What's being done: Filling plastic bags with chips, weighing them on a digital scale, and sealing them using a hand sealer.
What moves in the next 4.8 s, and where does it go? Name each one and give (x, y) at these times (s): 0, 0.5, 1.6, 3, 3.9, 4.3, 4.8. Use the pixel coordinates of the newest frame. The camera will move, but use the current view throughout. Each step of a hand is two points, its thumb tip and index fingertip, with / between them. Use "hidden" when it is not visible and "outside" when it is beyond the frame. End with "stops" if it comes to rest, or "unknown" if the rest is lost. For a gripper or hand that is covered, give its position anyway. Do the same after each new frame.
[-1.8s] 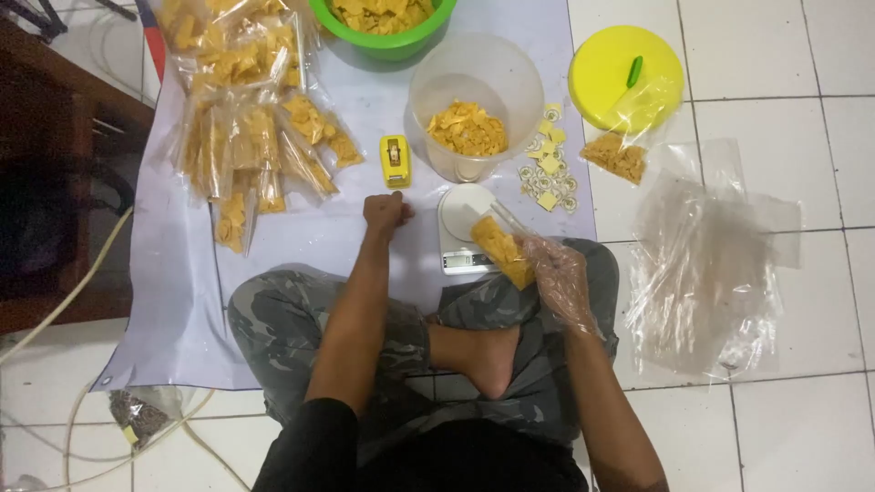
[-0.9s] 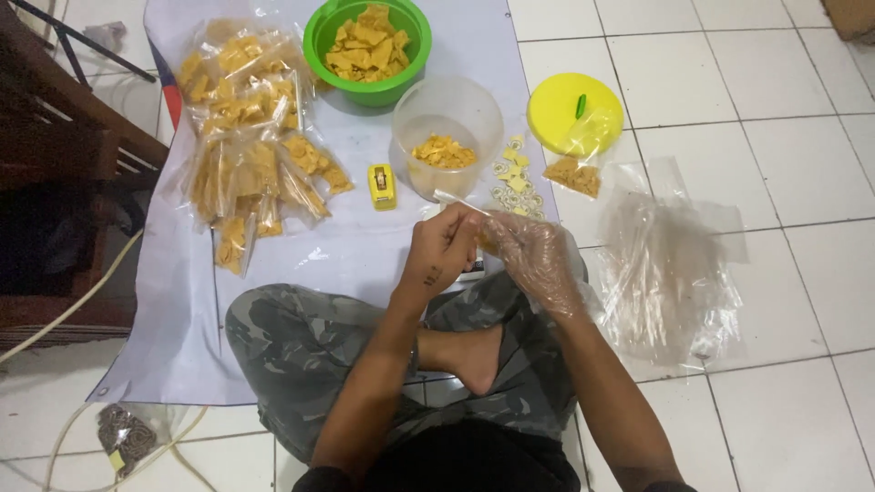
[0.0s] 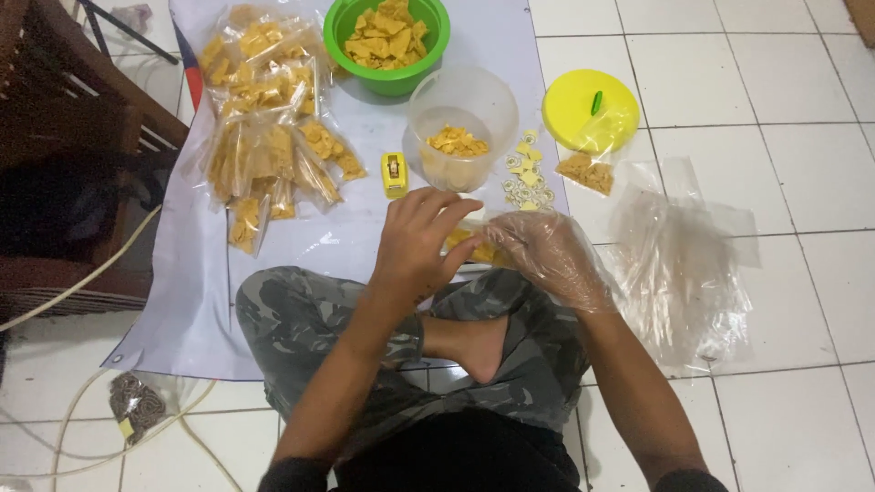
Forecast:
clear bag of chips: (474, 243) (454, 245) (283, 226) (269, 232) stops
clear plastic bag for chips: hidden hidden (682, 288) (452, 230) (401, 224) (431, 258) (373, 242)
left hand: (481, 236)/(479, 205) (433, 252)/(428, 240) (269, 224)/(264, 205) (401, 214)/(399, 216) (413, 231)/(400, 241) (435, 249)/(423, 255) (373, 243)/(372, 248)
right hand: (493, 227)/(490, 234) (516, 251)/(519, 217) (691, 274)/(698, 276) (503, 232)/(509, 233) (423, 239)/(428, 212) (434, 231)/(428, 227) (449, 149)/(449, 146)

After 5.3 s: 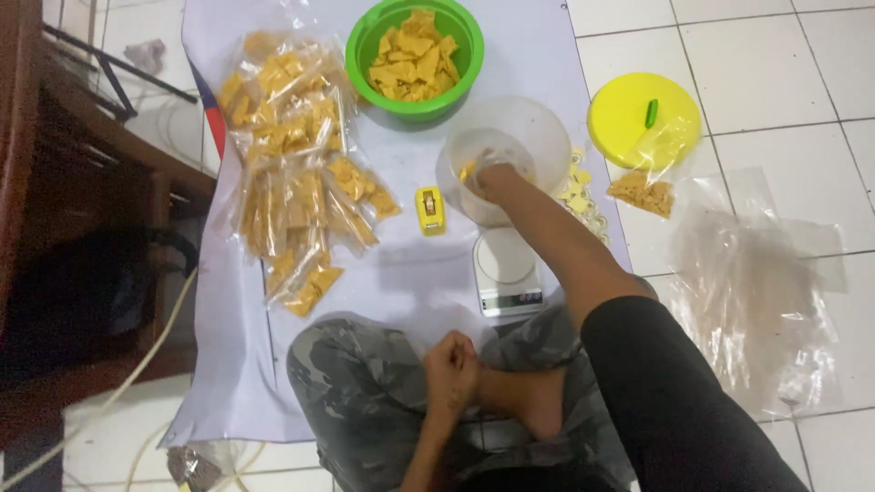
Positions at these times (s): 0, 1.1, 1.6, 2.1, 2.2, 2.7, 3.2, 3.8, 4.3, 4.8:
clear plastic bag for chips: (458, 335) (448, 326) (439, 219) (489, 149) (491, 154) (495, 163) (492, 169) (492, 166) (515, 124) (522, 228)
handful of yellow chips: hidden hidden (500, 173) (519, 144) (520, 144) (518, 140) (502, 154) hidden hidden hidden
left hand: (468, 353)/(473, 357) (446, 341)/(450, 343) (437, 233)/(431, 231) (474, 136)/(476, 118) (474, 143)/(478, 127) (479, 147)/(475, 134) (473, 145)/(475, 131) (475, 141)/(473, 119) (439, 143)/(419, 115) (505, 248)/(529, 202)
right hand: (471, 182)/(485, 180) (484, 211)/(497, 200) (478, 164)/(487, 164) (509, 124)/(511, 122) (510, 124)/(511, 120) (514, 117)/(507, 115) (499, 136)/(500, 129) (504, 148)/(511, 123) (509, 74)/(504, 80) (539, 137)/(519, 140)

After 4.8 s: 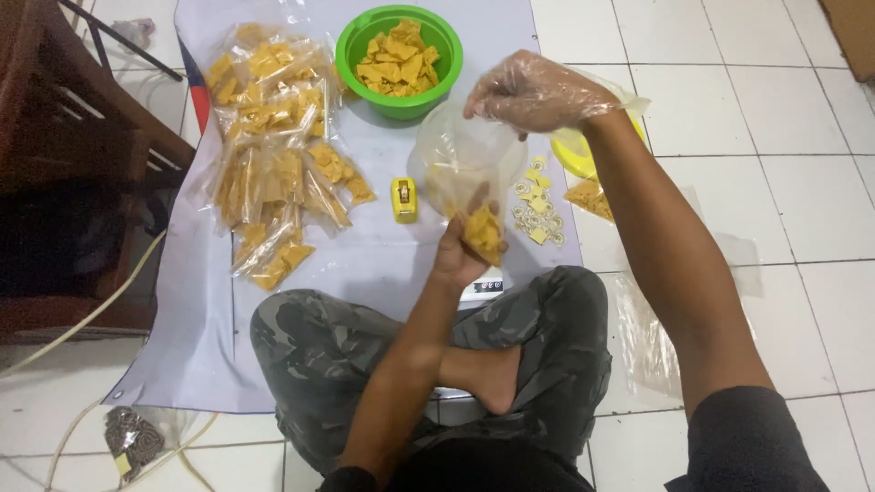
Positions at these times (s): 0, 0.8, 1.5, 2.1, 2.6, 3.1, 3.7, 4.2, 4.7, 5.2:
clear plastic bag for chips: (474, 198) (412, 228) (389, 241) (389, 234) (389, 239) (397, 224) (447, 210) (454, 205) (481, 203) (471, 209)
left hand: (459, 219)/(483, 184) (386, 228)/(409, 226) (345, 237)/(384, 235) (349, 229)/(383, 230) (349, 232)/(382, 233) (358, 226)/(389, 219) (400, 213)/(437, 200) (433, 213)/(447, 200) (441, 239)/(420, 175) (441, 199)/(447, 201)
right hand: (486, 109)/(471, 113) (473, 175)/(455, 174) (440, 185)/(442, 168) (445, 190)/(448, 187) (462, 171)/(458, 173) (462, 139)/(464, 142) (474, 178)/(448, 146) (534, 190)/(539, 137) (512, 193)/(502, 195) (508, 204)/(502, 187)

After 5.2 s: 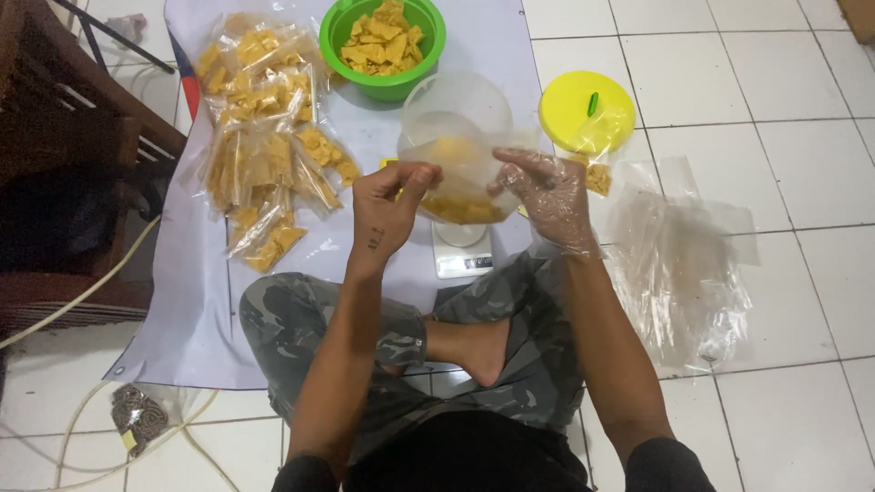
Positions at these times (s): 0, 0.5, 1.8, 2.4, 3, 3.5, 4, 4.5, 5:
clear plastic bag for chips: (465, 180) (461, 200) (492, 219) (463, 228) (465, 220) (478, 228) (474, 220) stops
left hand: (434, 171)/(440, 174) (409, 168)/(422, 169) (469, 223)/(459, 172) (437, 202)/(451, 196) (429, 189)/(437, 186) (443, 202)/(448, 188) (439, 196)/(449, 177) (405, 190)/(436, 202) (434, 197)/(449, 188)
right hand: (503, 174)/(497, 158) (524, 172)/(518, 172) (520, 198)/(519, 188) (512, 209)/(508, 200) (512, 208)/(505, 202) (516, 204)/(511, 189) (518, 195)/(507, 185) (532, 221)/(512, 206) (529, 195)/(523, 186)

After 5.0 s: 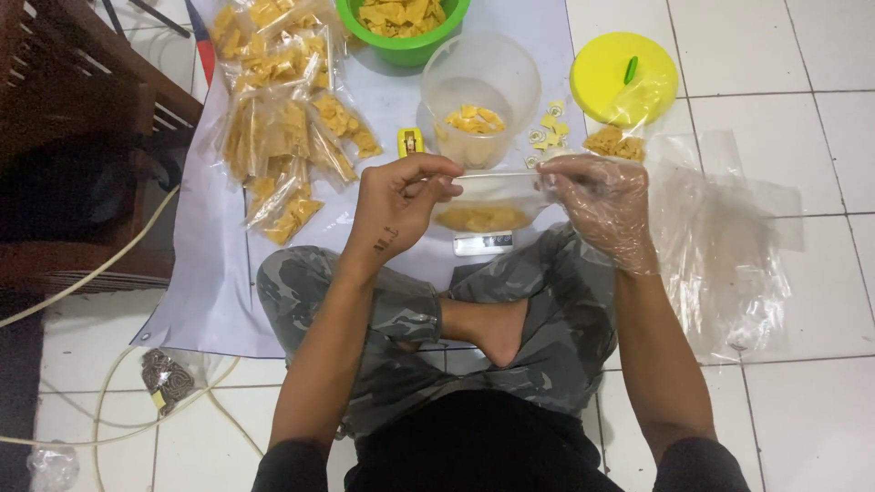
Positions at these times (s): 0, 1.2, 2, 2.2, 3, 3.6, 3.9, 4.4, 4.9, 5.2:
clear plastic bag for chips: (485, 204) (481, 221) (499, 225) (506, 227) (505, 236) (502, 238) (499, 247) (521, 247) (503, 213) (509, 209)
left hand: (444, 181)/(461, 171) (422, 196)/(449, 186) (444, 198)/(468, 189) (458, 211)/(466, 193) (444, 216)/(467, 205) (452, 201)/(474, 192) (445, 207)/(480, 197) (496, 214)/(504, 215) (492, 189)/(489, 189) (498, 182)/(498, 178)
right hand: (546, 179)/(540, 170) (550, 194)/(535, 182) (566, 207)/(561, 188) (564, 209)/(575, 177) (560, 207)/(575, 172) (574, 207)/(572, 203) (571, 233)/(562, 222) (562, 228)/(555, 199) (522, 203)/(513, 188) (531, 197)/(523, 184)

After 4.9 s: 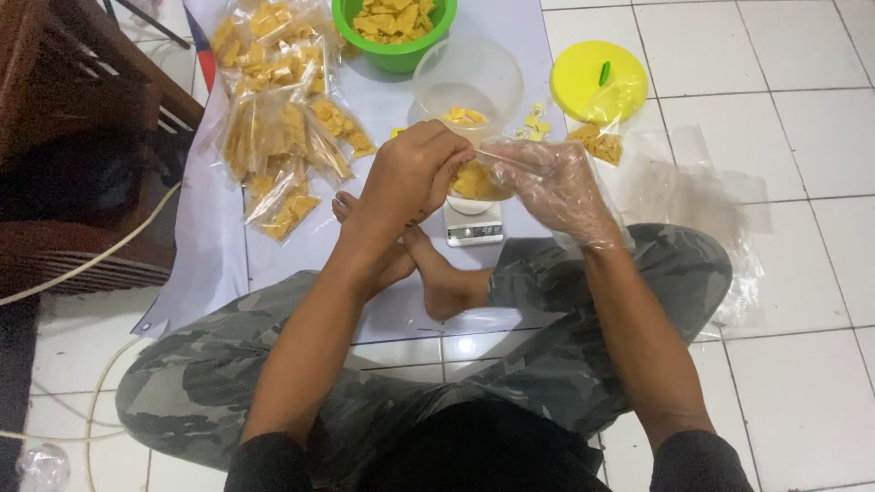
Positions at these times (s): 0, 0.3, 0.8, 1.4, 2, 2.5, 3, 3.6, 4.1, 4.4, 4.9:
clear plastic bag for chips: (481, 175) (487, 172) (506, 154) (559, 172) (547, 179) (512, 177) (503, 172) (464, 151) (459, 166) (474, 154) (474, 163)
left hand: (470, 151)/(467, 153) (475, 144)/(475, 142) (362, 97)/(389, 81) (385, 147)/(384, 156) (401, 163)/(401, 169) (405, 170)/(407, 173) (396, 186)/(403, 191) (438, 138)/(418, 105) (433, 136)/(431, 112) (465, 143)/(472, 127) (461, 148)/(457, 121)
right hand: (497, 165)/(489, 152) (506, 162)/(498, 149) (546, 147)/(538, 136) (598, 167)/(600, 161) (575, 173)/(578, 171) (544, 171)/(544, 167) (534, 167)/(536, 162) (489, 147)/(489, 135) (494, 162)/(489, 154) (490, 154)/(491, 139) (480, 158)/(477, 142)

